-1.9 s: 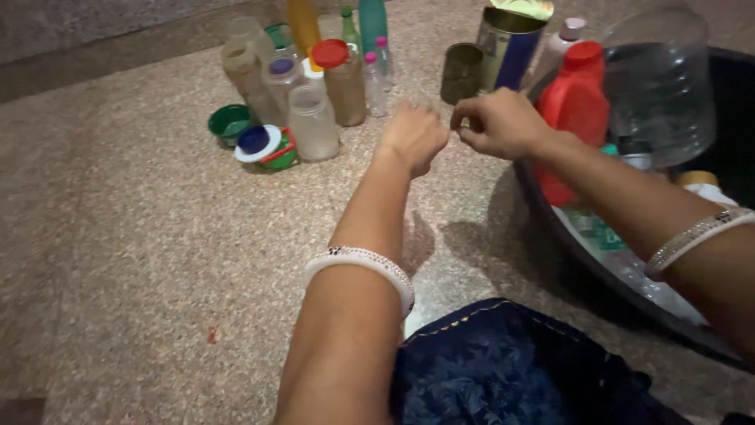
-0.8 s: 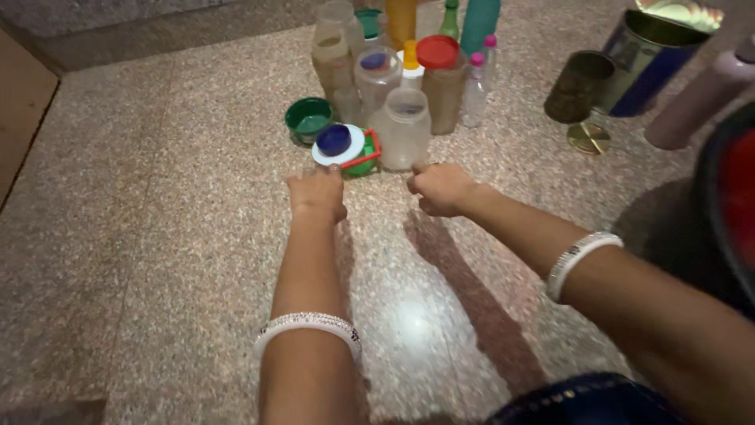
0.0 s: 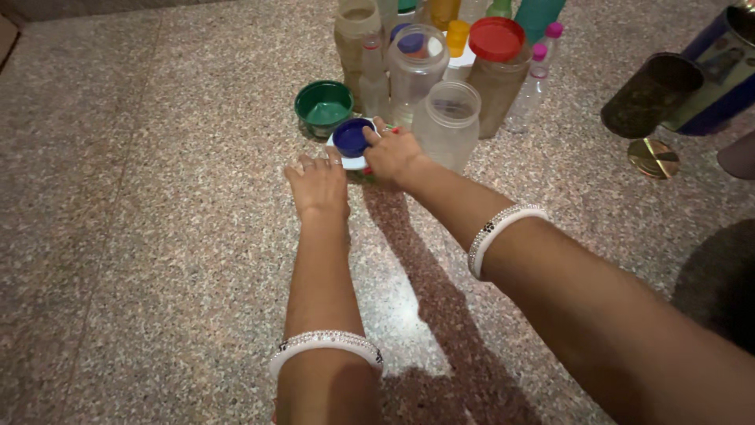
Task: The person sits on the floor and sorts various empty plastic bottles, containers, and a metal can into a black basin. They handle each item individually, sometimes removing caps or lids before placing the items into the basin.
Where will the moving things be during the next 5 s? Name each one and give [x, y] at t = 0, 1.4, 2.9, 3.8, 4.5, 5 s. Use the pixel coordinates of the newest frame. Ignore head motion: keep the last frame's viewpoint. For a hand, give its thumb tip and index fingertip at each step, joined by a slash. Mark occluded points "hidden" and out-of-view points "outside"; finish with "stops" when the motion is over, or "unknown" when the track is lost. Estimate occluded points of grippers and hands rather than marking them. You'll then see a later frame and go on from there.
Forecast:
small dark blue lid: [353, 137] [509, 172] hidden hidden hidden hidden
left hand: [338, 194]/[326, 146] [453, 182]/[458, 175] outside outside [705, 316]/[689, 271] [446, 258]/[444, 228]
right hand: [375, 172]/[374, 158] [527, 240]/[498, 216] outside outside outside [587, 273]/[570, 245]

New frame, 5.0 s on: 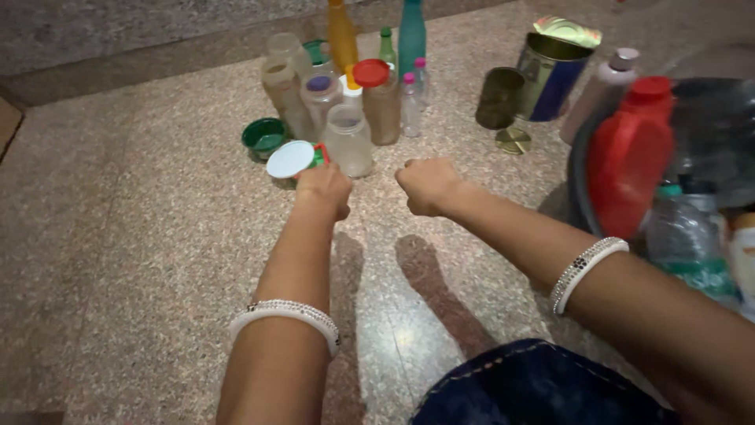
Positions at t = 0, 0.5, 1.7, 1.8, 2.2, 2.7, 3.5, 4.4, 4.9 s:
round white lid: [290, 159] [290, 159] [287, 152] [287, 153] [276, 143] [301, 125] [509, 92] [715, 152] [659, 265]
left hand: [337, 208]/[336, 190] [287, 200]/[285, 180] [290, 191]/[290, 183] [290, 192]/[289, 185] [284, 184]/[282, 175] [302, 157]/[302, 149] [499, 152]/[514, 137] [666, 159]/[745, 114] [663, 239]/[705, 213]
right hand: [420, 198]/[412, 184] [351, 192]/[347, 181] [296, 170]/[300, 168] [295, 165]/[297, 165] [295, 146]/[295, 145] [328, 136]/[317, 118] [547, 113]/[566, 81] outside/[754, 89] [699, 229]/[674, 214]

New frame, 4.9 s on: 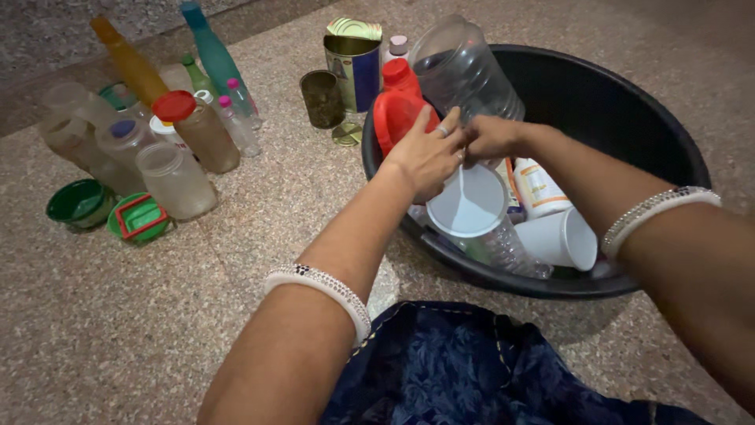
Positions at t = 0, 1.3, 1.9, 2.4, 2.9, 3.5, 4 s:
red square plastic frame: [142, 217] [142, 217] [142, 217] [142, 217] [139, 214] [113, 218] [147, 225]
left hand: [438, 182]/[458, 151] [233, 181]/[232, 182] [81, 244]/[81, 236] [107, 246]/[104, 230] [129, 246]/[124, 227] [129, 247]/[124, 225] [158, 245]/[154, 237]
right hand: [471, 163]/[456, 157] [316, 177]/[319, 180] [215, 219]/[210, 215] [179, 237]/[177, 235] [178, 236]/[169, 231] [144, 258]/[133, 233] [184, 253]/[161, 237]

